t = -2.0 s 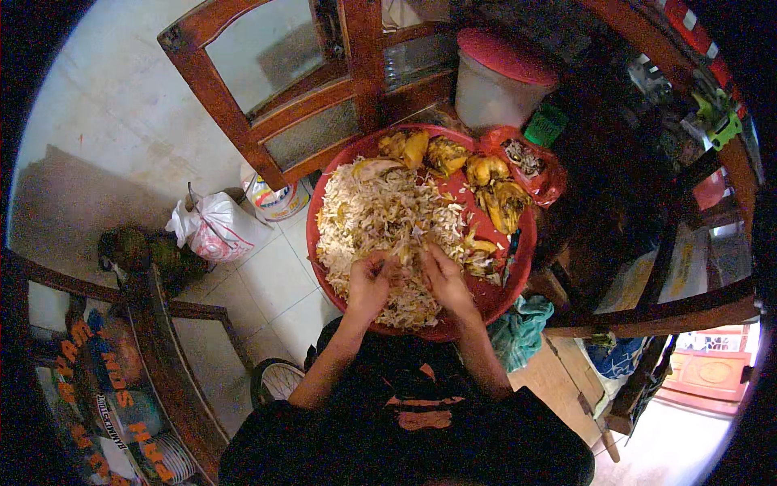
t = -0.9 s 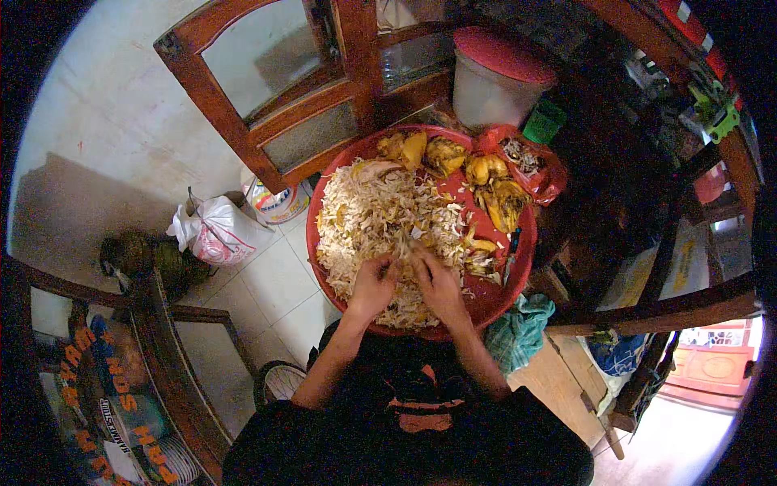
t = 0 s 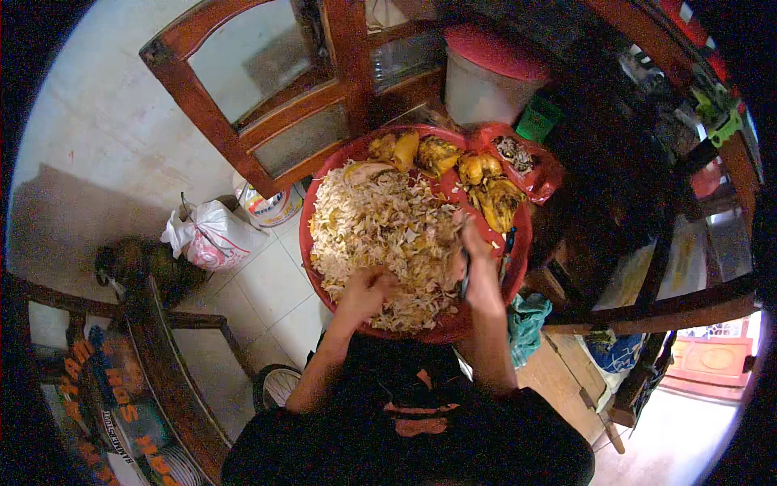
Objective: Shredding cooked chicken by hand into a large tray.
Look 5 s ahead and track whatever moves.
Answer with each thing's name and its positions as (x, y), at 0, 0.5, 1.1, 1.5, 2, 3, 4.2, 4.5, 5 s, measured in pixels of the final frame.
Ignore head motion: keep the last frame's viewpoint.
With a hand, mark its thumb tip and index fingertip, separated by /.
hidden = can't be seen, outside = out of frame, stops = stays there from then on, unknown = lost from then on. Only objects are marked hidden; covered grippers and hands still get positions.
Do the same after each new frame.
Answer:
small dark-handled knife: (466, 265) (514, 200) (491, 223) (447, 244) (401, 266) (417, 256) (425, 266) (417, 265) (518, 182)
small bony chicken piece: (384, 281) (391, 246) (394, 255) (372, 238) (390, 258) (401, 261) (394, 267) (396, 269) (384, 271)
left hand: (389, 277)/(392, 276) (399, 248)/(398, 228) (399, 261)/(401, 253) (372, 254)/(377, 244) (388, 260)/(391, 258) (387, 255)/(396, 263) (391, 261)/(395, 272) (388, 262)/(395, 272) (387, 274)/(390, 261)
right hand: (470, 231)/(456, 224) (524, 180)/(504, 166) (501, 194)/(487, 185) (515, 173)/(515, 172) (405, 268)/(397, 258) (414, 266)/(417, 244) (428, 256)/(416, 248) (420, 266)/(409, 260) (512, 182)/(510, 173)

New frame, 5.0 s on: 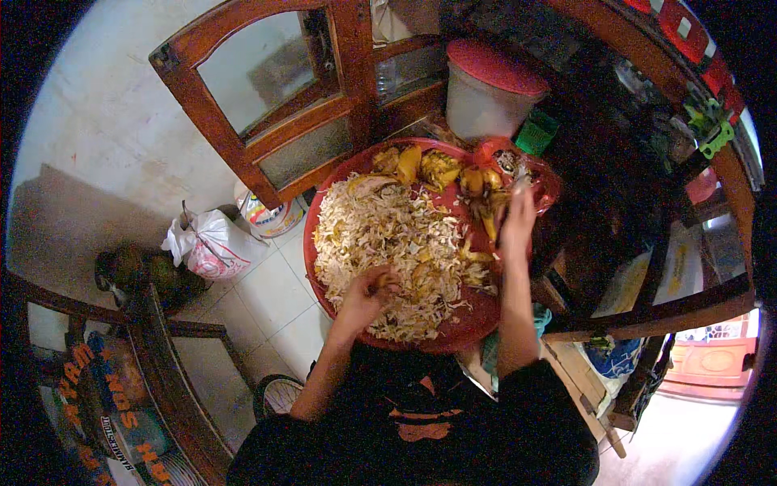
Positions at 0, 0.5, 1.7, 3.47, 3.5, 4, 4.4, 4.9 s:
small dark-handled knife: (516, 194) (396, 269) (407, 272) (392, 272) (391, 272) (392, 275) (415, 262) (397, 279)
small bony chicken piece: (387, 283) (383, 266) (403, 284) (380, 268) (379, 268) (388, 274) (386, 270) (392, 276)
left hand: (390, 286)/(393, 273) (378, 271)/(379, 256) (406, 291)/(399, 290) (380, 272)/(381, 264) (378, 270)/(379, 262) (385, 277)/(384, 275) (387, 280)/(386, 278) (387, 283)/(391, 275)
right hand: (510, 195)/(508, 186) (403, 281)/(398, 261) (418, 279)/(421, 282) (397, 287)/(393, 265) (397, 288)/(393, 265) (403, 290)/(395, 272) (416, 281)/(412, 261) (410, 290)/(401, 268)

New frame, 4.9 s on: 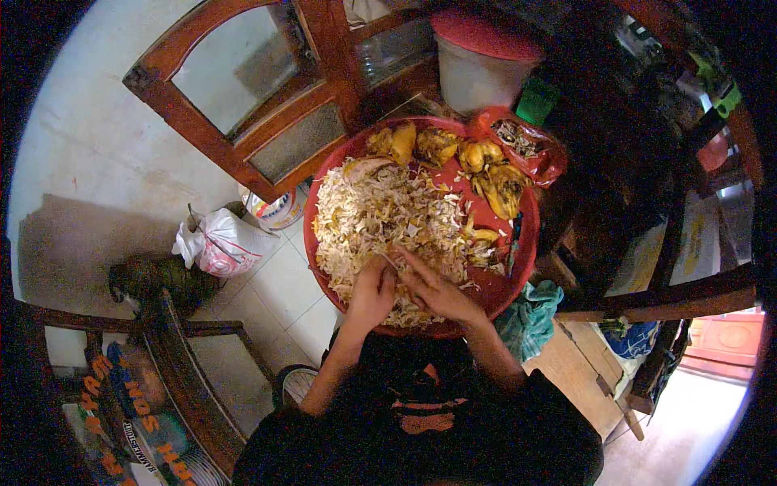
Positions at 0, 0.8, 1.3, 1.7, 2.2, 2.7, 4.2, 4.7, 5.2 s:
small dark-handled knife: (396, 264) (532, 195) (407, 261) (429, 250) hidden hidden (468, 237) (491, 260) (447, 249)
yellow cooked chicken wing: (481, 232) (481, 232) (481, 232) (481, 232) (481, 232) (491, 242) (435, 255) (462, 254) (427, 247)
left hand: (387, 268)/(390, 260) (409, 281)/(409, 270) (397, 269)/(399, 262) (392, 274)/(391, 260) (465, 270)/(471, 252) (479, 254)/(488, 237) (433, 261)/(429, 251) (448, 264)/(453, 249) (408, 237)/(388, 220)
right hand: (410, 274)/(400, 252) (544, 154)/(530, 167) (408, 271)/(405, 250) (420, 255)/(424, 238) (406, 312)/(402, 294) (398, 321)/(395, 307) (441, 252)/(442, 240) (483, 233)/(481, 228) (429, 263)/(433, 240)

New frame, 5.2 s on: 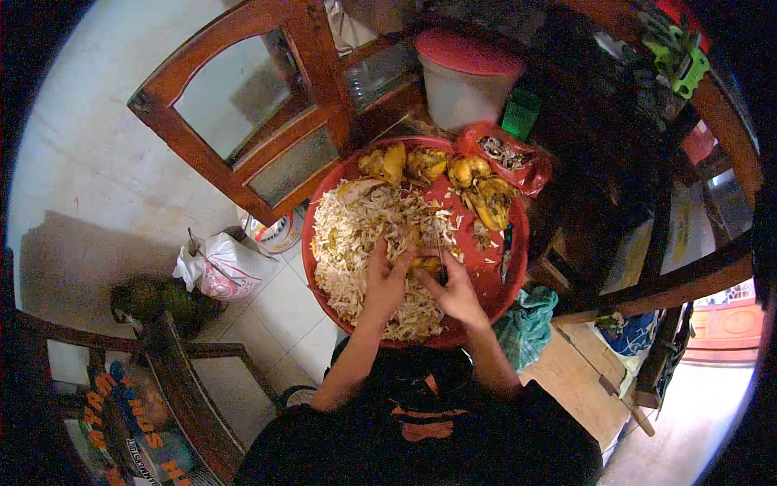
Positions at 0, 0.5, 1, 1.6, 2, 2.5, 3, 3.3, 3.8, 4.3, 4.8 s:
small dark-handled knife: (442, 262) (412, 287) (475, 263) (395, 269) (397, 266) (400, 272) (409, 267) (412, 267) (411, 272) (431, 265) (422, 263)
yellow cooked chicken wing: (422, 261) (390, 275) (343, 263) (388, 275) (391, 291) (380, 291) (392, 280) (389, 281) (395, 278) (390, 289) (393, 284)
left hand: (404, 252)/(384, 237) (367, 242)/(377, 245) (334, 240)/(343, 240) (387, 283)/(382, 263) (383, 278)/(384, 270) (366, 275)/(372, 268) (392, 274)/(394, 271) (393, 281)/(385, 267) (396, 283)/(391, 273) (396, 280)/(399, 281) (395, 272)/(402, 274)
right hand: (425, 276)/(428, 255) (408, 296)/(407, 281) (459, 281)/(454, 277) (402, 276)/(396, 257) (402, 282)/(399, 261) (404, 286)/(400, 269) (409, 278)/(410, 261) (410, 278)/(416, 244) (411, 289)/(407, 263) (426, 259)/(428, 245) (423, 273)/(419, 261)

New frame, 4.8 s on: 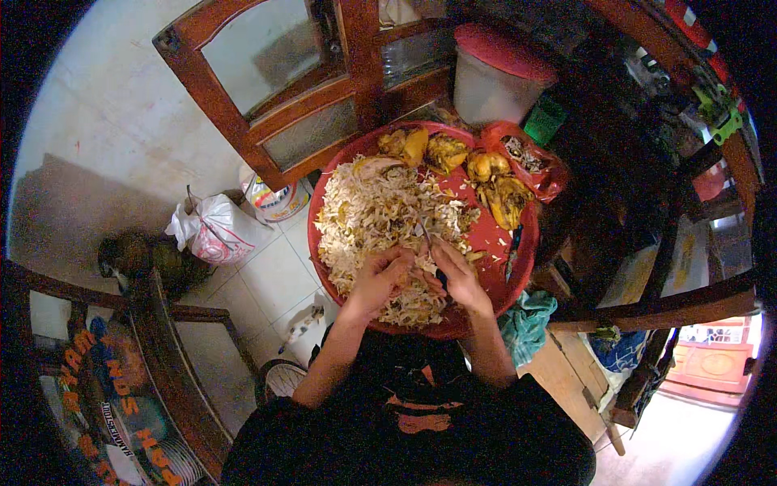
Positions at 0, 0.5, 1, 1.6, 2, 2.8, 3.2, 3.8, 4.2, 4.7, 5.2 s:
small dark-handled knife: (431, 249) (427, 250) (418, 245) (418, 250) (418, 247) (421, 250) (419, 250) (429, 252) (441, 257) (475, 233) (429, 274)
yellow cooked chicken wing: (402, 266) (400, 262) (399, 259) (396, 262) (400, 259) (407, 249) (405, 260) (414, 247) (409, 258) (404, 256) (393, 259)
left hand: (406, 253)/(413, 256) (403, 257)/(404, 253) (409, 254)/(402, 250) (399, 261)/(394, 246) (407, 254)/(403, 250) (395, 252)/(396, 251) (394, 255)/(405, 261) (417, 249)/(409, 236) (413, 252)/(413, 254) (406, 252)/(411, 255) (390, 248)/(397, 245)
right hand: (431, 259)/(427, 246) (418, 270)/(419, 245) (423, 257)/(426, 249) (415, 262)/(414, 237) (420, 255)/(424, 246) (415, 268)/(414, 240) (422, 267)/(423, 255) (435, 258)/(439, 253) (431, 260)/(431, 258) (467, 237)/(457, 238) (434, 275)/(431, 259)

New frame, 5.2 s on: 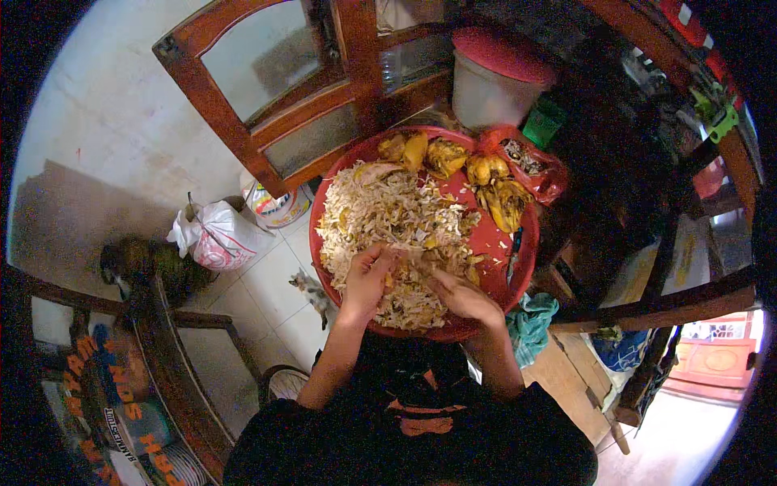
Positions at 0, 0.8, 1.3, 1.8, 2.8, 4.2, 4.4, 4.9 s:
small dark-handled knife: (432, 278) (534, 193) (439, 247) (421, 247) (423, 256) (428, 252) (424, 250) (437, 267)
yellow cooked chicken wing: (396, 264) (390, 259) (401, 242) (408, 249) (413, 255) (413, 257) (416, 265) (411, 260)
left hand: (393, 252)/(400, 250) (391, 262)/(391, 237) (396, 250)/(400, 241) (403, 263)/(396, 247) (404, 256)/(405, 245) (412, 260)/(408, 260) (419, 261)/(412, 262) (407, 261)/(411, 258)
right hand: (436, 279)/(434, 263) (539, 171)/(526, 173) (441, 258)/(442, 228) (427, 256)/(425, 240) (421, 276)/(415, 253) (426, 264)/(424, 252) (426, 266)/(422, 260) (442, 254)/(425, 261)

